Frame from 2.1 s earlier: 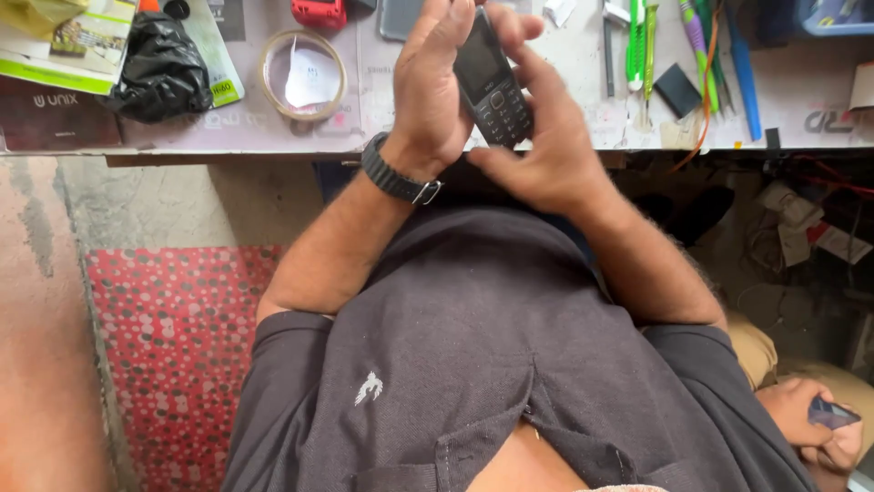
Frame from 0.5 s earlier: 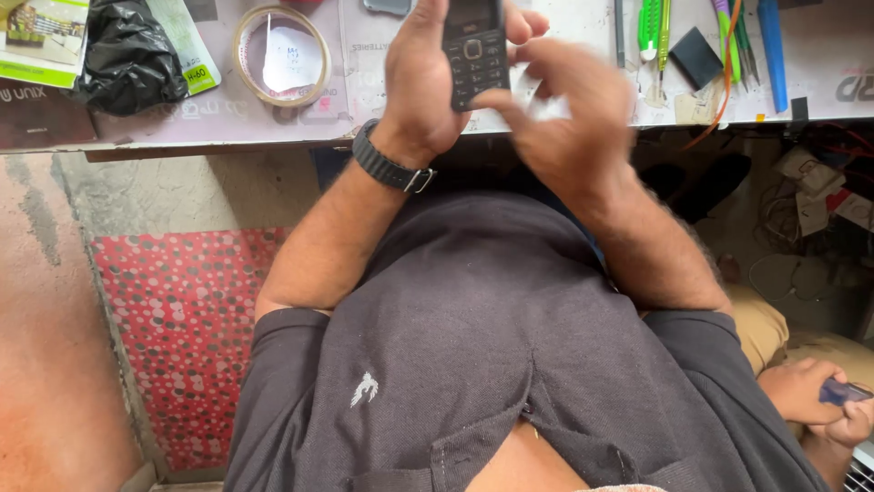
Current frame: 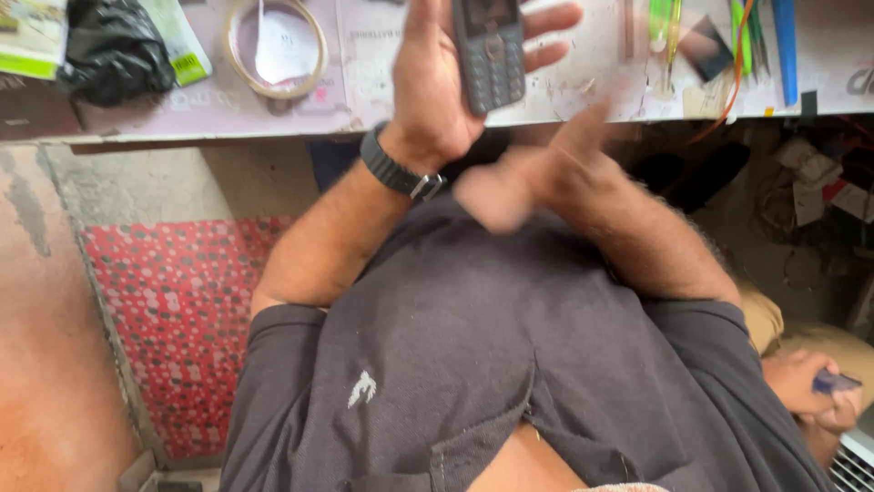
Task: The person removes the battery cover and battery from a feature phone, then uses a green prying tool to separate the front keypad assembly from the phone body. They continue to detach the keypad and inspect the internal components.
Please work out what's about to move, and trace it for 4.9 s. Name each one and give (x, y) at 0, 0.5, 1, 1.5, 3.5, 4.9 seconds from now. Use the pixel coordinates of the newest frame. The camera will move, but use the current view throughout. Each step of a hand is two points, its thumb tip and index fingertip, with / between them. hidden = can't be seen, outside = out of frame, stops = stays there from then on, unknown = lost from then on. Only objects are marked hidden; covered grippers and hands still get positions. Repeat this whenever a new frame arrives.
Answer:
black feature phone: (489, 44) (480, 50) (487, 48) (475, 46) (510, 77) (495, 111)
lime green precision screwdriver: (673, 30) (673, 30) (673, 30) (673, 30) (540, 39) (523, 101)
left hand: (417, 0)/outside outside/(485, 15) (420, 4)/(502, 4) outside (483, 128)/(455, 31) (487, 157)/(426, 68)
right hand: (434, 170)/(464, 10) (504, 71)/(491, 44) (515, 69)/(499, 19) (468, 114)/(505, 44) (578, 33)/outside (514, 114)/(564, 77)

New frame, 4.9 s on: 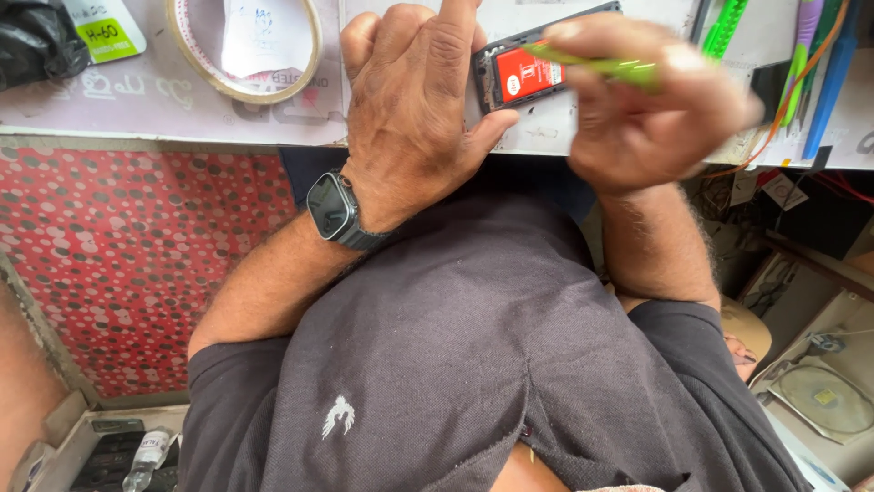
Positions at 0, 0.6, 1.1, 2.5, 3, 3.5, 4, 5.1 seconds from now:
black feature phone: (541, 61) (545, 61) (515, 44) (494, 48) (494, 46) (496, 44) (495, 46) (495, 51)
lime green precision screwdriver: (608, 67) (686, 76) (572, 120) (491, 104) (487, 96) (484, 94) (490, 99) (500, 100)
left hand: (510, 115)/outside (487, 121)/(462, 14) (468, 101)/(478, 24) (465, 83)/(465, 31) (464, 80)/(469, 28) (462, 85)/(467, 31) (462, 87)/(467, 35) (466, 92)/(468, 40)
right hand: (577, 77)/(683, 48) (655, 91)/(817, 62) (549, 132)/(651, 116) (480, 128)/(495, 106) (489, 127)/(506, 112) (502, 110)/(499, 105) (494, 130)/(505, 112) (502, 124)/(511, 109)

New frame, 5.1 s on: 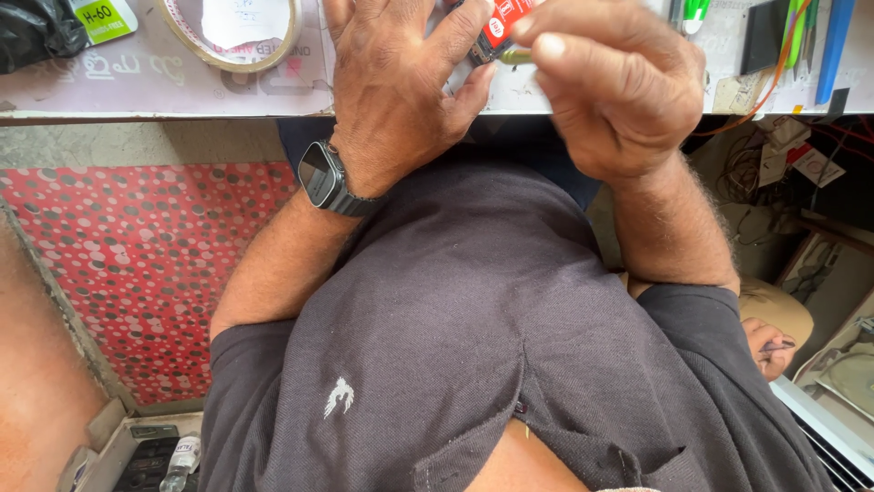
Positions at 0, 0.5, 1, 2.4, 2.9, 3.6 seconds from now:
black feature phone: (508, 16) (515, 19) outside outside (518, 8) (522, 9)
lime green precision screwdriver: (518, 57) (512, 62) (540, 54) outside outside outside
left hand: (479, 69)/(478, 9) (478, 70)/(480, 8) (490, 71)/(493, 15) outside (494, 70)/outside (495, 73)/(485, 3)
right hand: (522, 85)/(531, 64) (512, 101)/(528, 78) (530, 82)/(564, 43) outside outside outside

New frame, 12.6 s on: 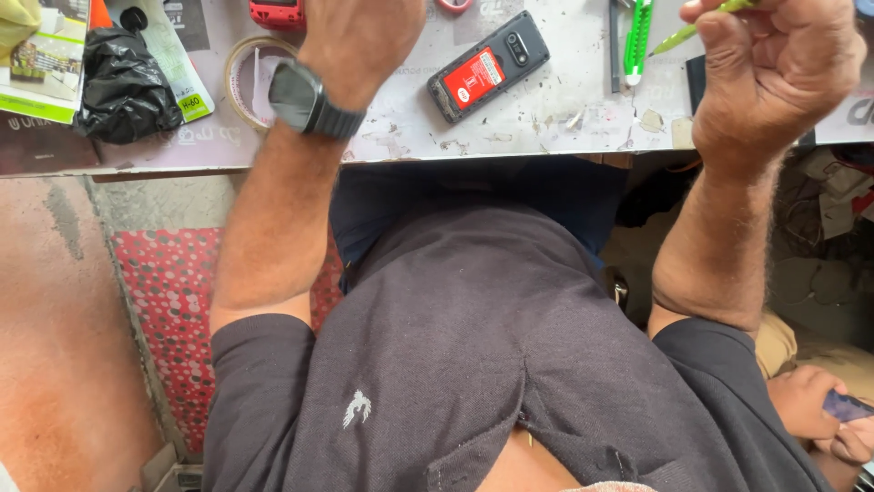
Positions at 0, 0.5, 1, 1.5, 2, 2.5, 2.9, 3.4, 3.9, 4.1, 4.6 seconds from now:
black feature phone: (488, 67) (504, 58) (496, 40) (495, 25) (498, 36) (493, 38) (494, 41) (490, 44) (495, 43) (498, 37) (499, 34)
lime green precision screwdriver: (699, 25) (694, 32) (688, 40) (682, 47) stops

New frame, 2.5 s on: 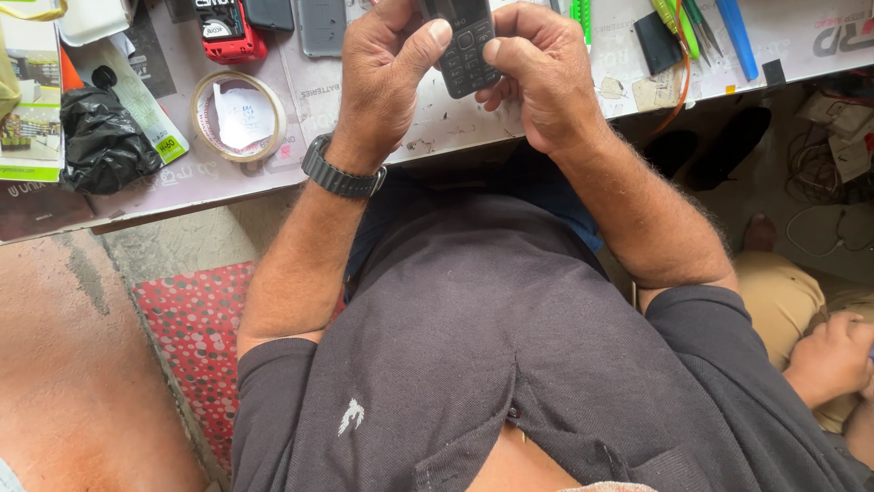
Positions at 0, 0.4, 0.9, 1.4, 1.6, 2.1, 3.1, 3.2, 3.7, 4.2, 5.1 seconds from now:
black feature phone: (463, 36) (464, 38) (460, 42) (463, 40) (466, 33) (468, 31) (486, 22) (490, 28) (516, 43) (455, 32) (479, 33)
left hand: (442, 34)/(454, 4) (443, 38)/(453, 4) (433, 33)/(452, 18) (441, 40)/(456, 19) (449, 42)/(457, 2) (458, 44)/outside (435, 16)/outside outside (325, 0)/outside (385, 14)/(460, 3) (480, 60)/(467, 36)
right hand: (493, 46)/(474, 39) (491, 46)/(473, 39) (492, 48)/(474, 40) (489, 47)/(478, 42) (492, 51)/(482, 40) (493, 46)/(482, 36) (489, 85)/outside (504, 78)/outside (468, 110)/(502, 28) (483, 86)/(459, 26) (507, 64)/(475, 6)

